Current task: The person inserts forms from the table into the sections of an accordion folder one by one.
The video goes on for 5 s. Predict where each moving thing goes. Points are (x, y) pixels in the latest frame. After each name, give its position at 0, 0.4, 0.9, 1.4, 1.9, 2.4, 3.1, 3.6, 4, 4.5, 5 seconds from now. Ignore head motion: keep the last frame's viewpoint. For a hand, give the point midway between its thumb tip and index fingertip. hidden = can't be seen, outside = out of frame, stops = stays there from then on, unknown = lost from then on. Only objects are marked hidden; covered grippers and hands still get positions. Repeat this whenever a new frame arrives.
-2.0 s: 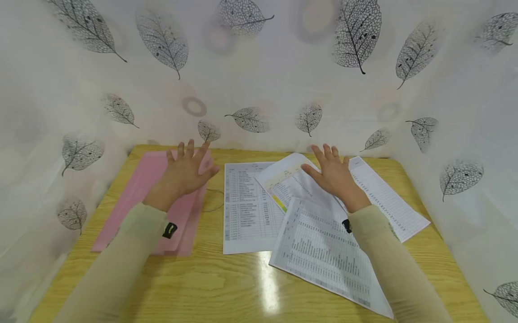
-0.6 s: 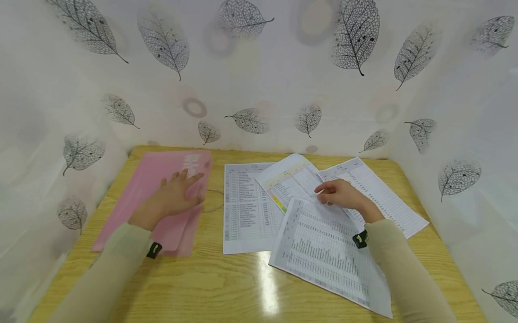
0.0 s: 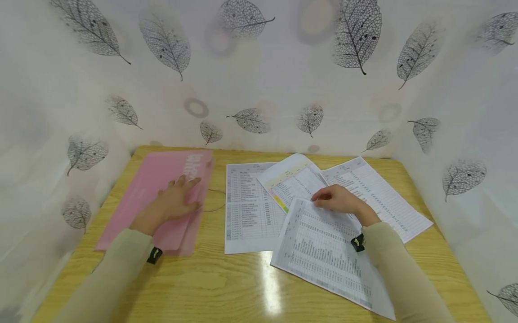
black-and-white printed form: (329, 254) (330, 254) (329, 253) (316, 245) (306, 227) (305, 229) (293, 215) (283, 210) (274, 204) (253, 195) (233, 188)
left hand: (200, 190) (199, 191) (197, 185) (193, 184) (192, 185) (189, 181) (181, 173) (176, 169) (171, 168) stops
right hand: (314, 202) (313, 205) (314, 205) (317, 198) (322, 188) (320, 196) (315, 187) (309, 182) (301, 178) (283, 169) (266, 162)

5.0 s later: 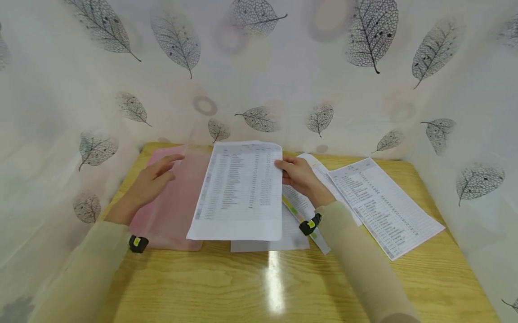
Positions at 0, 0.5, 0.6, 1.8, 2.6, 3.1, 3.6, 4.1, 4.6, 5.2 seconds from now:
pink plastic accordion folder: (171, 197) (168, 198) (167, 198) (161, 201) stops
black-and-white printed form: (241, 188) (225, 187) (222, 187) (206, 188) (193, 188) (187, 189) (181, 189) stops
right hand: (274, 161) (257, 159) (255, 158) (238, 156) (220, 162) (212, 165) (204, 164) (202, 174) (199, 188) (196, 187)

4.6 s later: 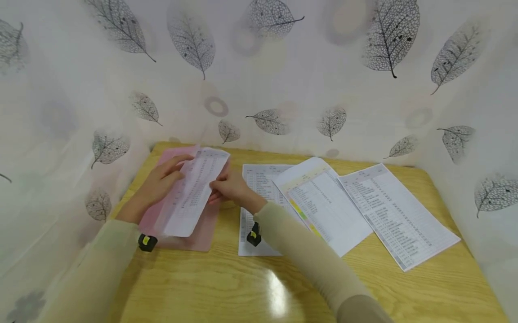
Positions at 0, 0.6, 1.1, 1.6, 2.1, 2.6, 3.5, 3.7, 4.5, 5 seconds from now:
right hand: (208, 188) (206, 187) (203, 185) (204, 182) (202, 183) (199, 182) (202, 183) (202, 183) (246, 178) (307, 174)

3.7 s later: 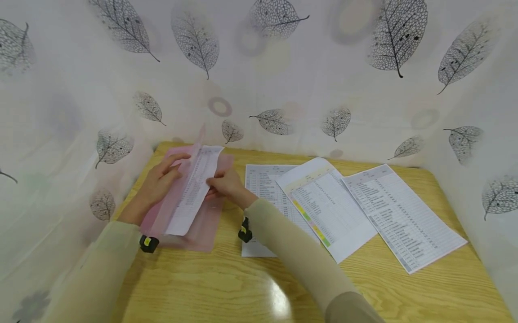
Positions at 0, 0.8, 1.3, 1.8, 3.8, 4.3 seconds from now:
black-and-white printed form: (401, 214) (401, 214) (401, 214) (401, 214) (396, 213) (388, 211)
right hand: (206, 183) (249, 178) (311, 174) (361, 182) (428, 205) (423, 210)

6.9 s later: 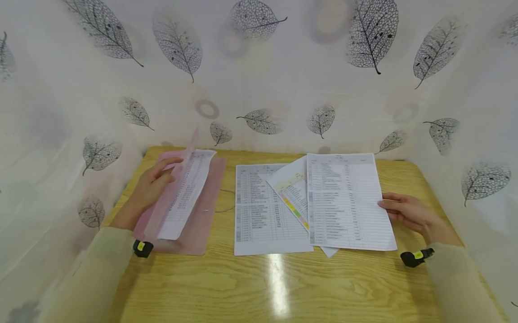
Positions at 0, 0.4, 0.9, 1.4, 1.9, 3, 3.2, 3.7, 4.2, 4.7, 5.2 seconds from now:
black-and-white printed form: (346, 199) (332, 196) (310, 192) (284, 190) (262, 192) (241, 194) (239, 195) (239, 196) (237, 189) (227, 196) (223, 192)
right hand: (377, 200) (363, 197) (340, 193) (316, 191) (294, 193) (274, 193) (273, 193) (271, 193) (269, 187) (259, 191) (255, 188)

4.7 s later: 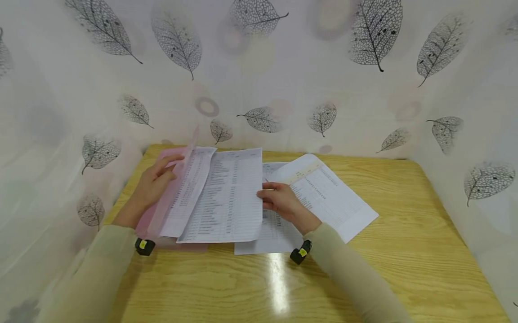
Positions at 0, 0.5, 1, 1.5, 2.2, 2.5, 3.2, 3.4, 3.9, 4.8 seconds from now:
black-and-white printed form: (227, 195) (224, 191) (216, 192) (210, 194) (206, 198) (204, 198) (200, 200) stops
right hand: (259, 190) (255, 187) (246, 188) (235, 189) (219, 193) (211, 195) (202, 196) (199, 196) (197, 196) (215, 191)

